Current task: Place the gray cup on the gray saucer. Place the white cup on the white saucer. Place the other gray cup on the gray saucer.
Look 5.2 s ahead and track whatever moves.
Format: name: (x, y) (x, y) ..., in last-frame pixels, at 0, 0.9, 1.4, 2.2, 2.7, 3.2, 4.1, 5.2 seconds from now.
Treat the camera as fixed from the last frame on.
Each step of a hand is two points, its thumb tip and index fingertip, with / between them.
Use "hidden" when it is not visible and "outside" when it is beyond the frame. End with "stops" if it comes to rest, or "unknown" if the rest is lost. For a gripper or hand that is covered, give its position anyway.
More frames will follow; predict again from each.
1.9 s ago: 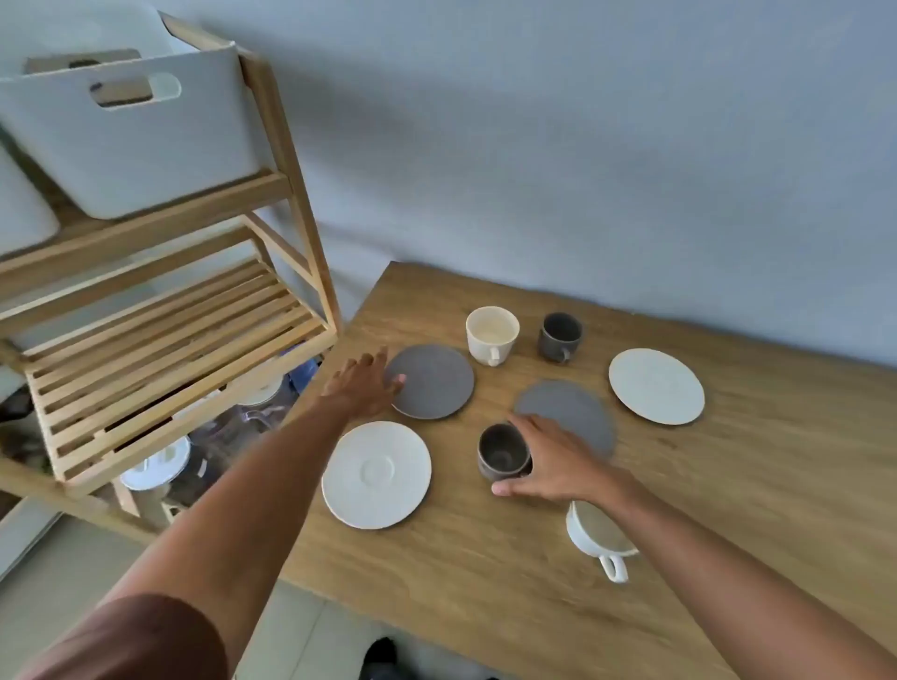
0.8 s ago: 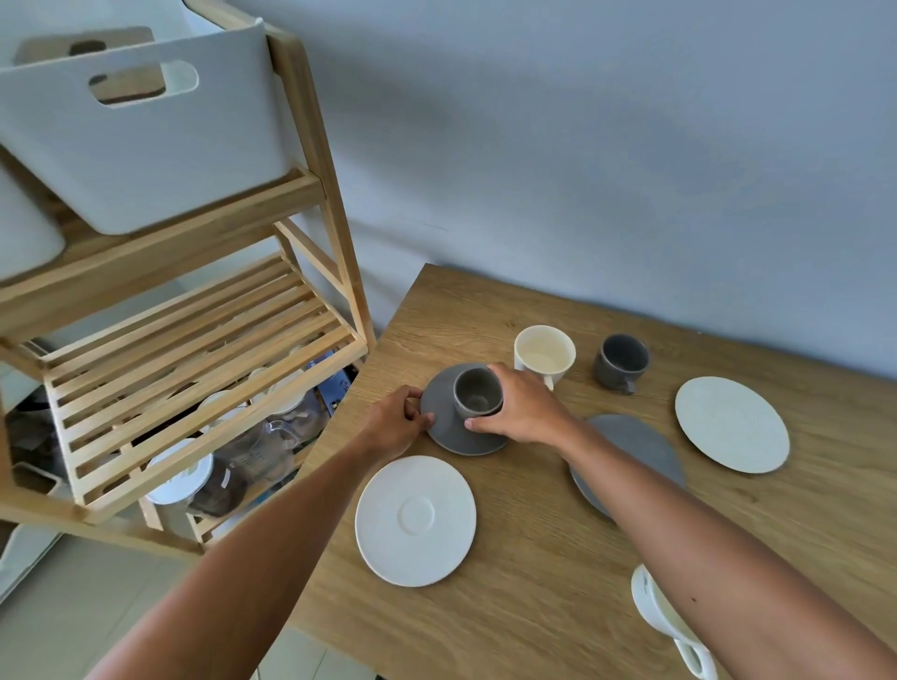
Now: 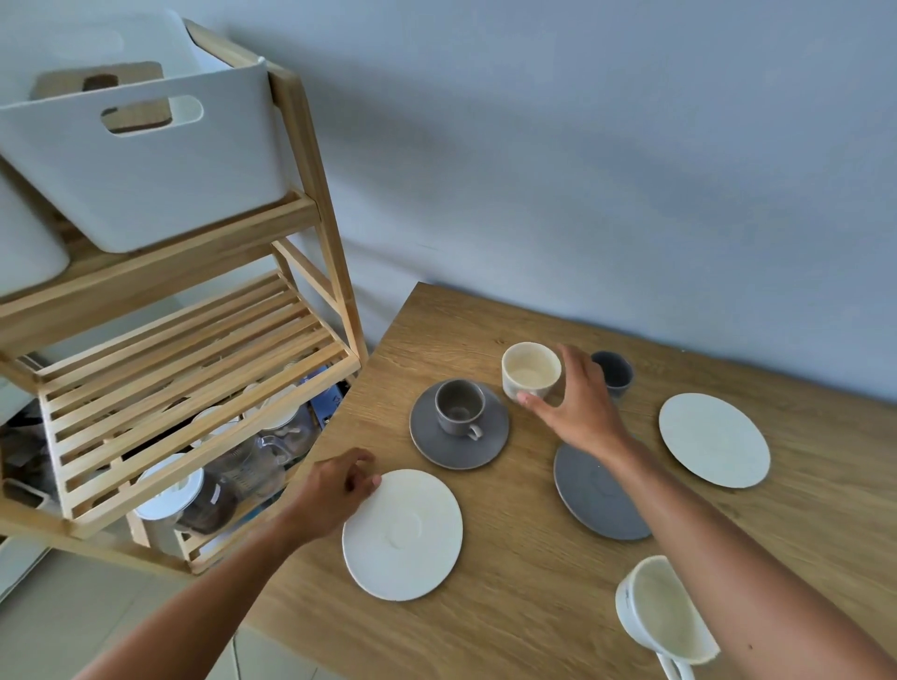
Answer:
white cup: (531, 373) (542, 366) (440, 480) (399, 520) stops
gray cup: (611, 376) (611, 376) (611, 376) (611, 376) (611, 376) (611, 376) (607, 377) (621, 465)
left hand: (378, 476)/(374, 460) (376, 494)/(368, 491) (376, 496)/(365, 494) (361, 499)/(363, 495) (375, 443)/(362, 442) (526, 384)/(509, 379) (583, 461)/(573, 443) (580, 460)/(570, 445)
right hand: (519, 396)/(554, 348) (521, 391)/(559, 351) (423, 534)/(442, 454) (391, 574)/(405, 491) (469, 517)/(502, 414) (633, 445)/(671, 371) (593, 399)/(613, 364) (609, 498)/(624, 445)

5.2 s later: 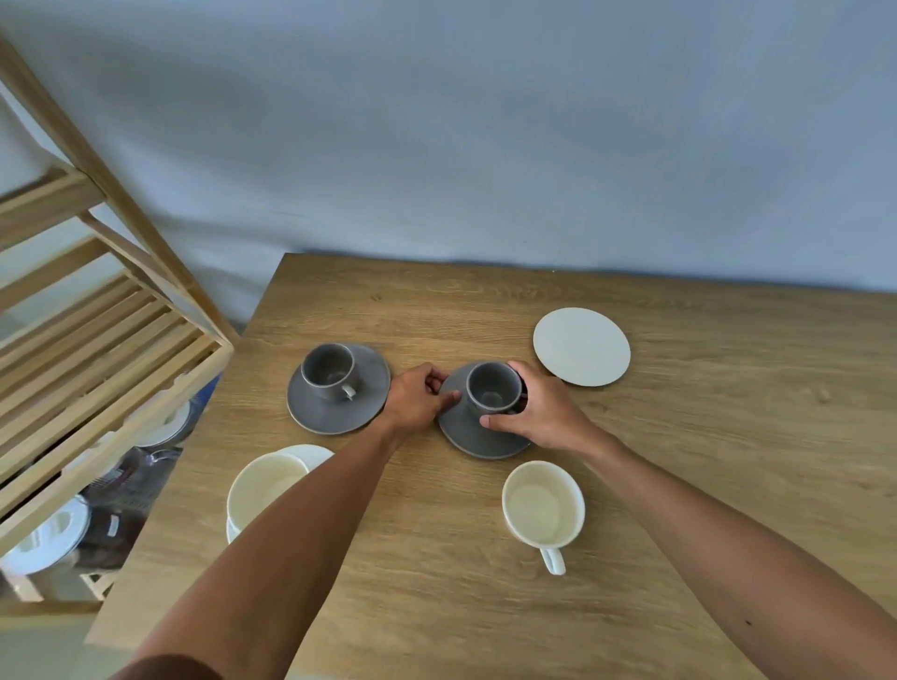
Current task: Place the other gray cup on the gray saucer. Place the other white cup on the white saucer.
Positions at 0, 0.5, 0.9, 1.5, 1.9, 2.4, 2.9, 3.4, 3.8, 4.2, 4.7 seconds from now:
white cup: (542, 508) (542, 508) (542, 508) (539, 505) (564, 485) (608, 330) (590, 322) (590, 320) (583, 330) (582, 329) (583, 314)
left hand: (460, 394)/(450, 383) (460, 394)/(447, 383) (485, 354)/(476, 339) (546, 346)/(535, 331) (545, 349)/(534, 331) (545, 348)/(535, 332) (545, 345)/(540, 330) (541, 343)/(538, 328) (544, 349)/(537, 323) (551, 349)/(550, 313) (546, 333)/(542, 296)
right hand: (480, 423)/(491, 370) (484, 428)/(516, 358) (546, 450)/(581, 382) (512, 548)/(554, 480) (536, 520)/(585, 462) (581, 352)/(622, 321) (566, 342)/(603, 312) (569, 331)/(598, 317) (619, 349)/(631, 337) (601, 358)/(618, 333) (603, 348)/(622, 317)

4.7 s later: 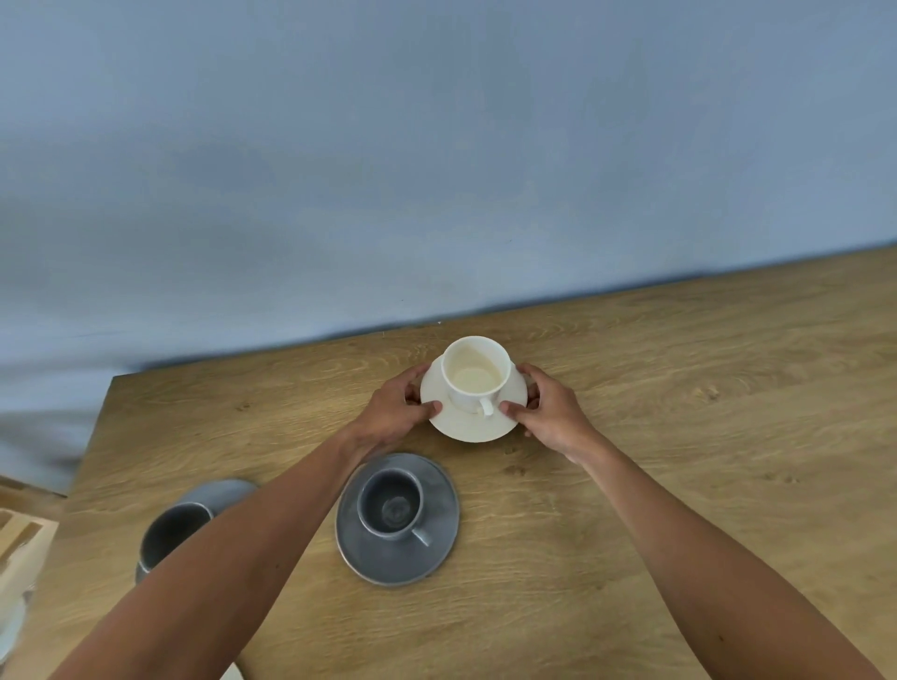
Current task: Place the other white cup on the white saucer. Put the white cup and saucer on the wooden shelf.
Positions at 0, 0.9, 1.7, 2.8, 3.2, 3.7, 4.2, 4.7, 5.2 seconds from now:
white cup: (475, 373) (250, 370) outside outside outside outside outside stops
white saucer: (474, 398) (249, 414) outside outside outside outside outside stops
left hand: (442, 408)/(429, 363) (206, 436)/(194, 382) outside outside outside outside outside outside outside
right hand: (504, 407)/(515, 366) (293, 416)/(317, 349) outside outside outside outside outside outside outside/(107, 627)

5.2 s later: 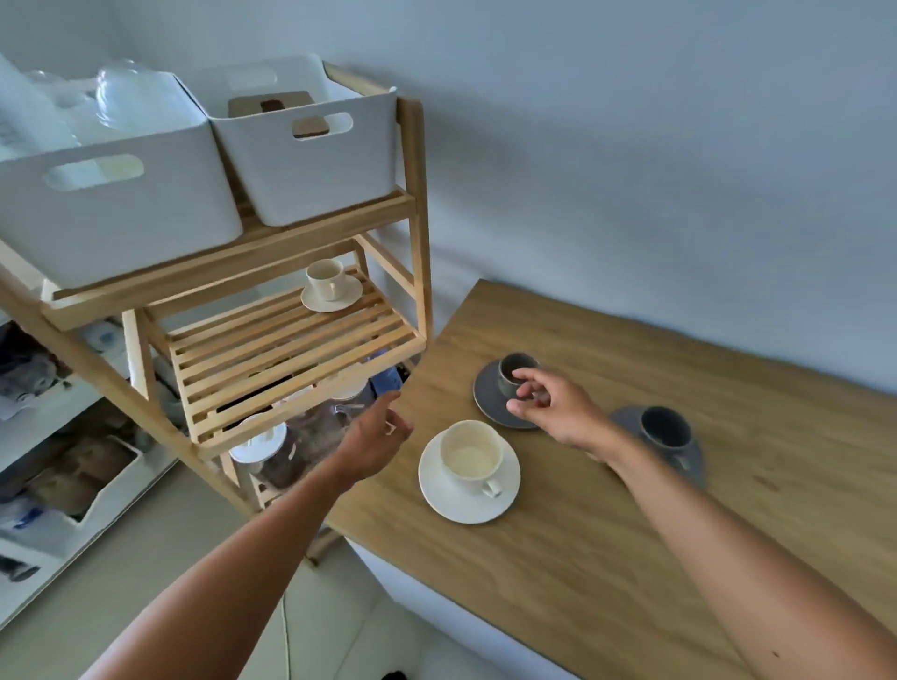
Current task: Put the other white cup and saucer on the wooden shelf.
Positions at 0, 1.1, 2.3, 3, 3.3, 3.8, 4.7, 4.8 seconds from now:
white cup: (472, 456) (461, 452) (291, 340) (246, 314) (235, 315) stops
white saucer: (469, 475) (462, 473) (298, 359) (254, 331) (244, 330) stops
left hand: (413, 423)/(403, 396) (435, 476)/(426, 440) (269, 366)/(261, 346) (230, 340)/(224, 325) (223, 337)/(209, 326) (214, 335)/(201, 327) (295, 342)/(278, 317) (318, 338)/(301, 311)
right hand: (509, 406)/(511, 377) (491, 480)/(496, 435) (322, 358)/(327, 327) (274, 328)/(269, 311) (261, 326)/(259, 313) (260, 322)/(261, 319) (346, 338)/(351, 306) (372, 334)/(374, 302)

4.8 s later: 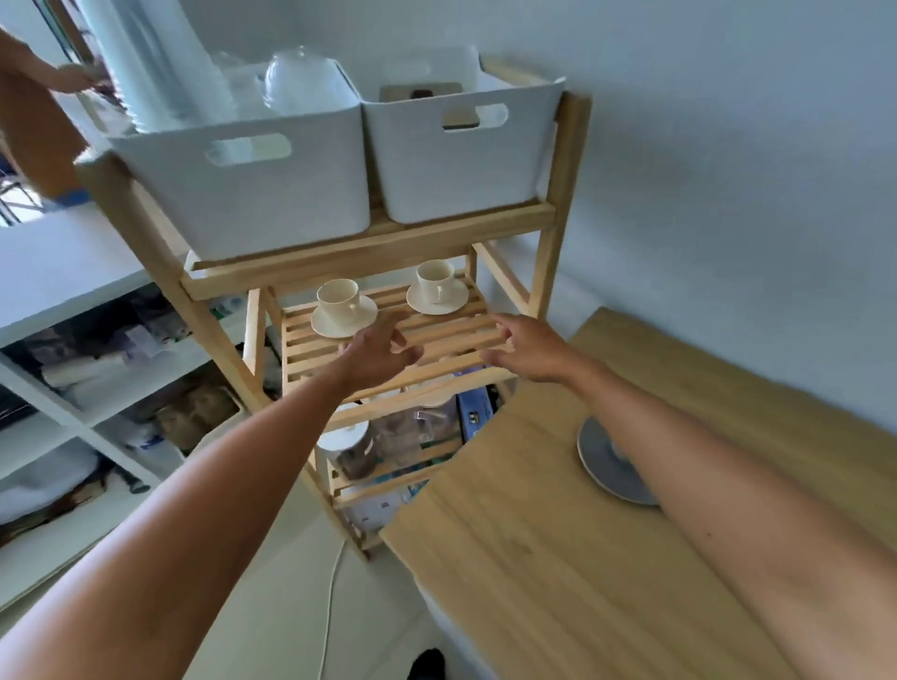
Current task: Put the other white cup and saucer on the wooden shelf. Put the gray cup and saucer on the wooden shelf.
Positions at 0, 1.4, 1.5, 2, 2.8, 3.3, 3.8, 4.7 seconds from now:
gray cup: hidden (643, 438) (643, 437) (613, 412) (462, 337) (456, 326) stops
gray saucer: (617, 463) (633, 459) (634, 458) (606, 433) (462, 356) (457, 341) stops
left hand: (423, 347)/(410, 314) (614, 455)/(606, 411) (617, 453)/(608, 410) (582, 429)/(588, 389) (435, 361)/(438, 331) (439, 346)/(439, 319) (439, 344)/(440, 317) (458, 346)/(454, 316)
right hand: (481, 354)/(488, 317) (670, 477)/(685, 439) (672, 475)/(688, 436) (640, 451)/(657, 411) (490, 358)/(499, 325) (481, 343)/(488, 319) (483, 338)/(489, 319) (531, 354)/(541, 330)

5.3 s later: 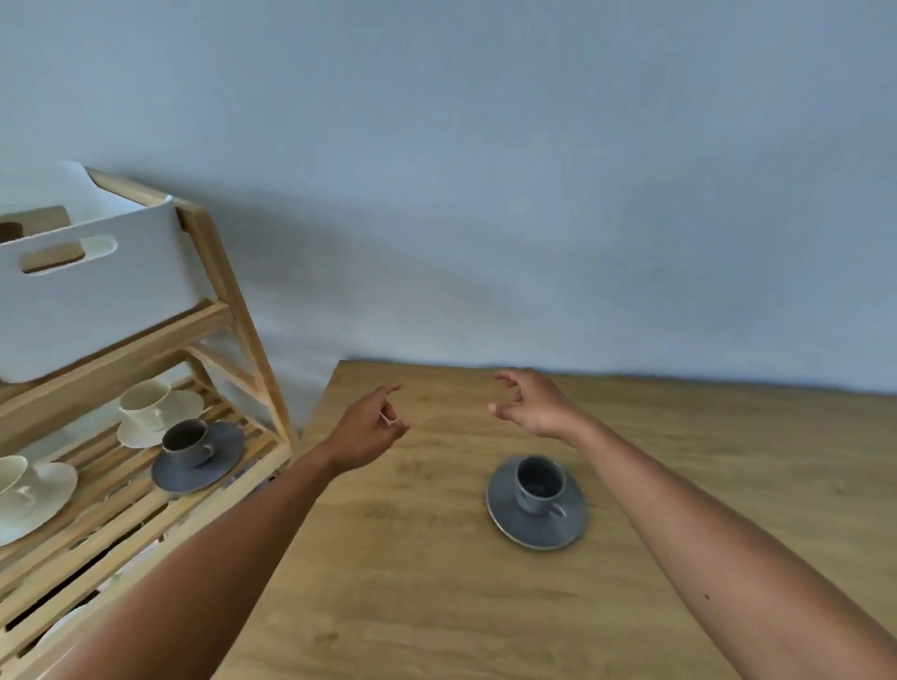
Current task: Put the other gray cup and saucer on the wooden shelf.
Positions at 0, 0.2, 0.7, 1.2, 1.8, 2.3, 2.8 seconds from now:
gray cup: (540, 485) (540, 485) (540, 485) (542, 484) (485, 450) (318, 443) (120, 510)
gray saucer: (535, 503) (535, 503) (535, 503) (536, 503) (483, 470) (327, 462) (143, 531)
left hand: (410, 419)/(401, 383) (472, 427)/(465, 390) (503, 491)/(500, 452) (518, 502)/(513, 468) (460, 468)/(457, 435) (294, 469)/(287, 436) (84, 559)/(89, 520)
right hand: (489, 413)/(497, 377) (556, 431)/(563, 396) (589, 498)/(590, 470) (571, 503)/(572, 468) (516, 467)/(517, 429) (357, 449)/(357, 414) (172, 503)/(171, 468)

